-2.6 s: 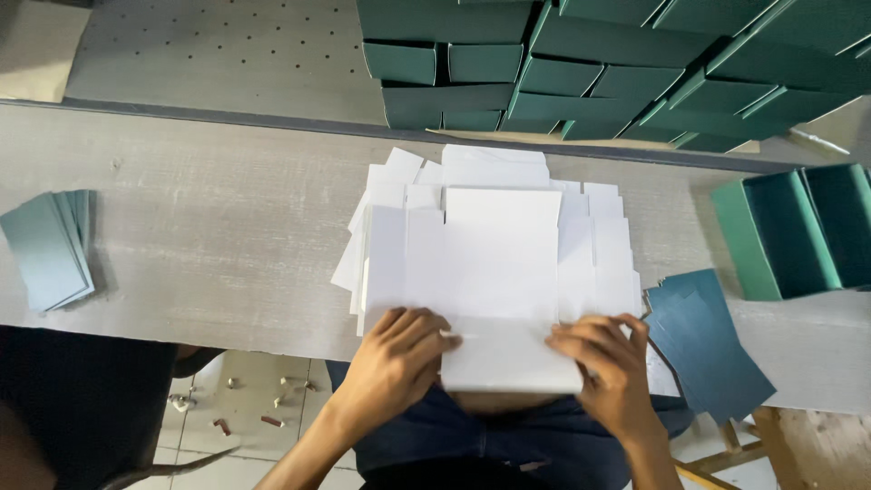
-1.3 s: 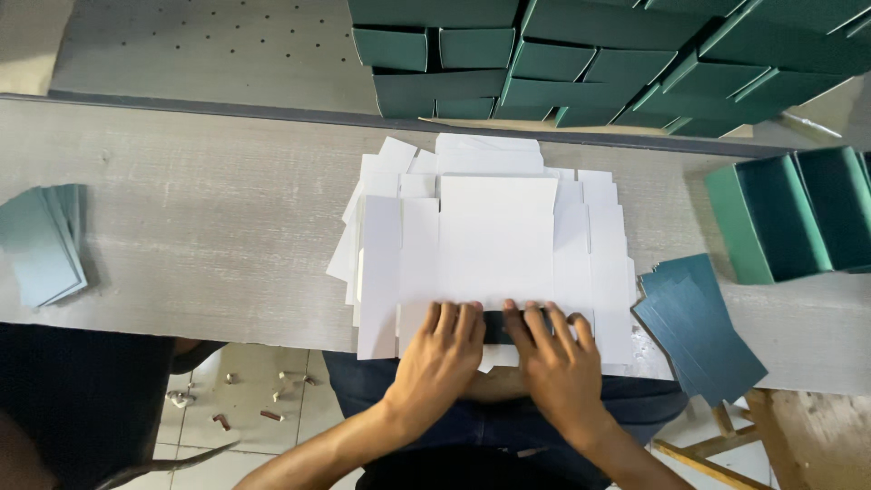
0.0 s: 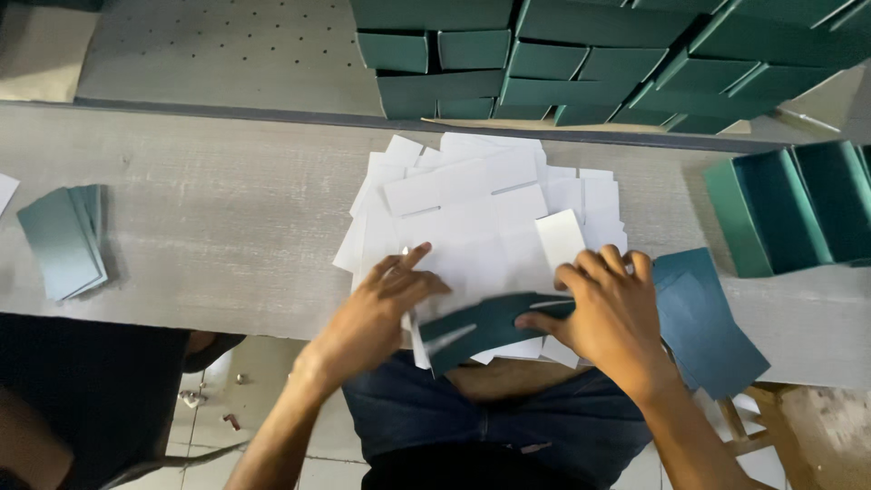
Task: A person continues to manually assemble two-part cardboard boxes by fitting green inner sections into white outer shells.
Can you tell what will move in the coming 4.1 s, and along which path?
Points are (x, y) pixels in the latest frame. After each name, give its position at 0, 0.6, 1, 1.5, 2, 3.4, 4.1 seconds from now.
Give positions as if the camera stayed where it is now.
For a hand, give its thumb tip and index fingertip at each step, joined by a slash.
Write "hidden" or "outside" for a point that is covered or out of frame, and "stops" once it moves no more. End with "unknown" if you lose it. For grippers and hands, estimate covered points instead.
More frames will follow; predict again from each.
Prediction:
green and white cardboard box blank: (476, 265) (502, 236) (500, 243) (499, 247) (509, 263) (501, 313) (500, 314)
left hand: (383, 308)/(432, 296) (473, 311)/(482, 292) (478, 324)/(492, 296) (485, 348)/(487, 304) (431, 342)/(431, 302) (457, 342)/(439, 332) (459, 368)/(456, 332)
right hand: (521, 328)/(562, 289) (518, 314)/(518, 300) (507, 331)/(502, 301) (500, 356)/(499, 309) (583, 346)/(557, 335) (558, 383)/(564, 353) (531, 340)/(552, 338)

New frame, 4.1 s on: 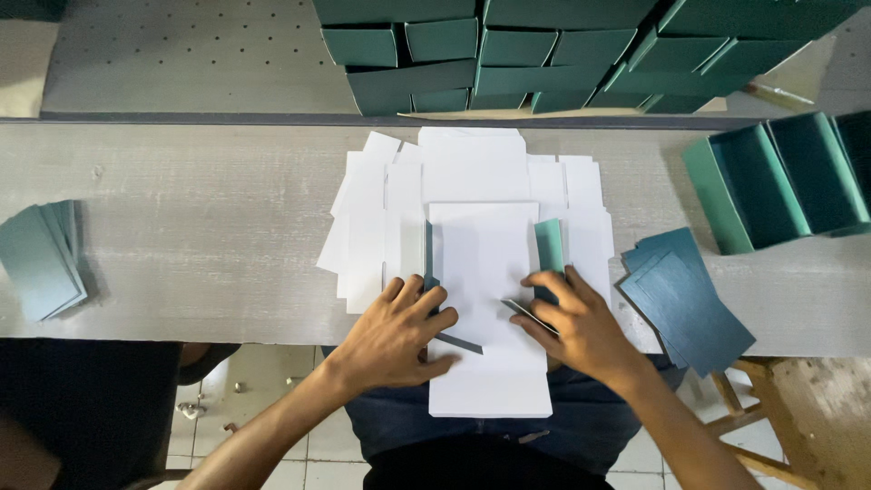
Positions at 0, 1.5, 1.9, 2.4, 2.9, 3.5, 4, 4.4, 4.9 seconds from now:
green and white cardboard box blank: (487, 306) (489, 269) (488, 270) (493, 255) stops
left hand: (449, 363)/(444, 327) (466, 324)/(444, 303) (463, 334)/(437, 323) (460, 318)/(473, 314) (457, 320)/(467, 311) (457, 333)/(462, 315) (492, 367)/(484, 311) (491, 359)/(488, 319) (491, 346)/(467, 336)
right hand: (520, 331)/(541, 328) (539, 329)/(552, 314) (536, 333)/(548, 324) (490, 349)/(501, 329) (492, 358)/(506, 332) (513, 343)/(527, 335) (508, 338)/(504, 326) (515, 333)/(521, 310) (507, 332)/(510, 303)

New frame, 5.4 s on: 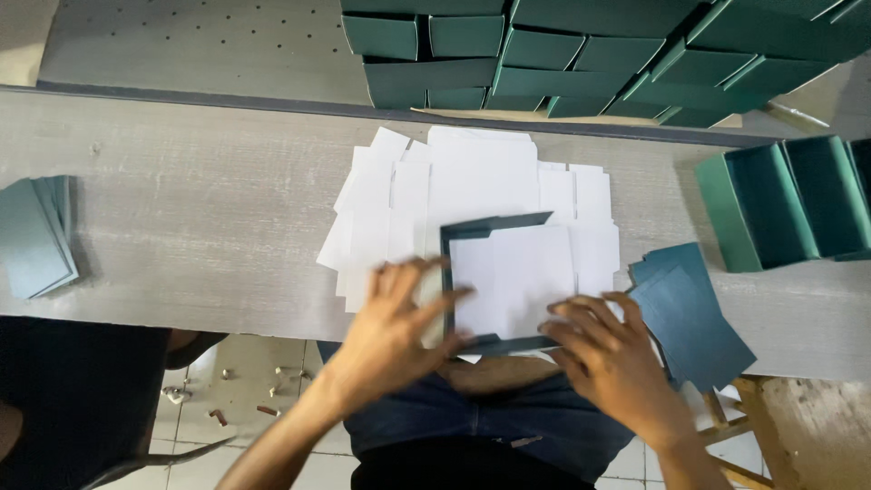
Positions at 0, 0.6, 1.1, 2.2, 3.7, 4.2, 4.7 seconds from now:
green and white cardboard box blank: (508, 282) (515, 281) (495, 305) (490, 309) (496, 292) (494, 291) (485, 284)
left hand: (467, 332)/(468, 288) (469, 330)/(464, 313) (445, 316)/(437, 305) (461, 309)/(468, 306) (459, 330)/(462, 289) (468, 331)/(447, 322) (471, 302)/(482, 299)
right hand: (554, 351)/(543, 327) (506, 334)/(507, 334) (598, 299)/(556, 282) (536, 308)/(514, 294) (549, 313)/(556, 296) (537, 325)/(548, 311) (498, 356)/(509, 331)

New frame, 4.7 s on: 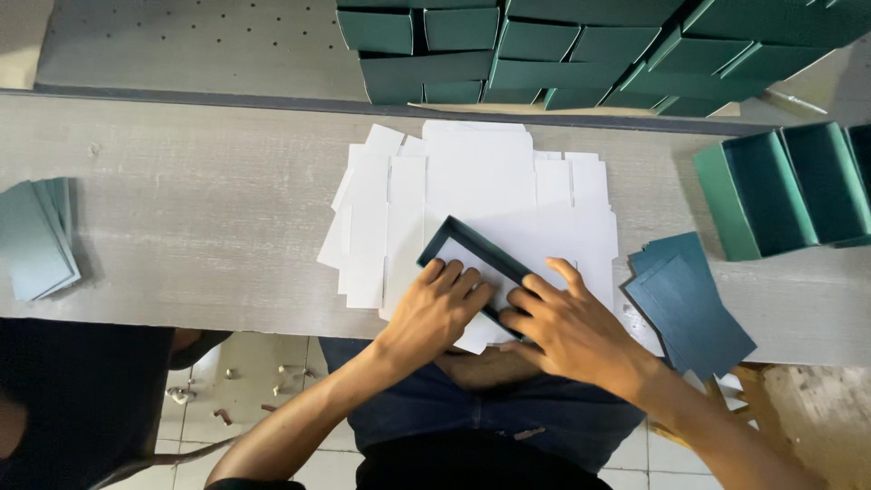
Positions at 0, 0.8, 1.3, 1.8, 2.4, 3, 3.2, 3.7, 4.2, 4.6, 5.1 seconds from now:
green and white cardboard box blank: (483, 275) (498, 276) (515, 281) (506, 287) (511, 295) (505, 310) (507, 311) (510, 307) (550, 319) (538, 322) (533, 320)
green insert card: (693, 316) (693, 316) (693, 316) (693, 316) (688, 314) (715, 311) (696, 311) (703, 315) (731, 312) (578, 333) (554, 326)
left hand: (470, 293)/(481, 290) (445, 306)/(461, 295) (483, 347)/(491, 304) (485, 337)/(462, 331) (472, 335)/(464, 269) (463, 352)/(457, 276) (464, 350)/(463, 279) (468, 344)/(474, 288) (499, 353)/(509, 276) (487, 354)/(506, 281) (486, 352)/(502, 282)
right hand: (497, 347)/(508, 322) (552, 325)/(517, 299) (516, 330)/(511, 316) (501, 325)/(509, 310) (697, 351)/(718, 316) (720, 362)/(738, 324) (709, 377)/(738, 327) (750, 327)/(762, 321) (729, 353)/(780, 305) (572, 366)/(593, 304) (559, 361)/(564, 302)

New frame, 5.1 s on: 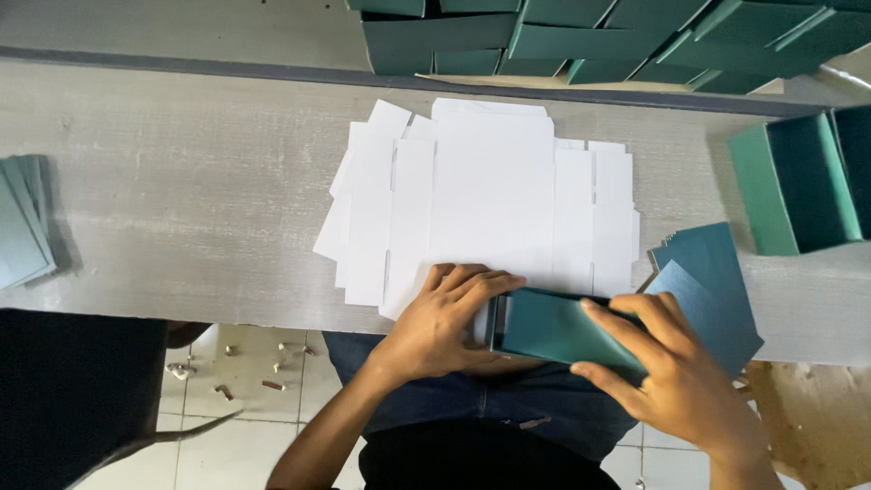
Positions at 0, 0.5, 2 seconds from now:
green insert card: (574, 331) (556, 329) (561, 312)
left hand: (499, 355)/(518, 281) (514, 360)/(523, 281) (480, 294)/(488, 295)
right hand: (579, 369)/(586, 306) (558, 361)/(564, 302) (588, 329)/(610, 308)

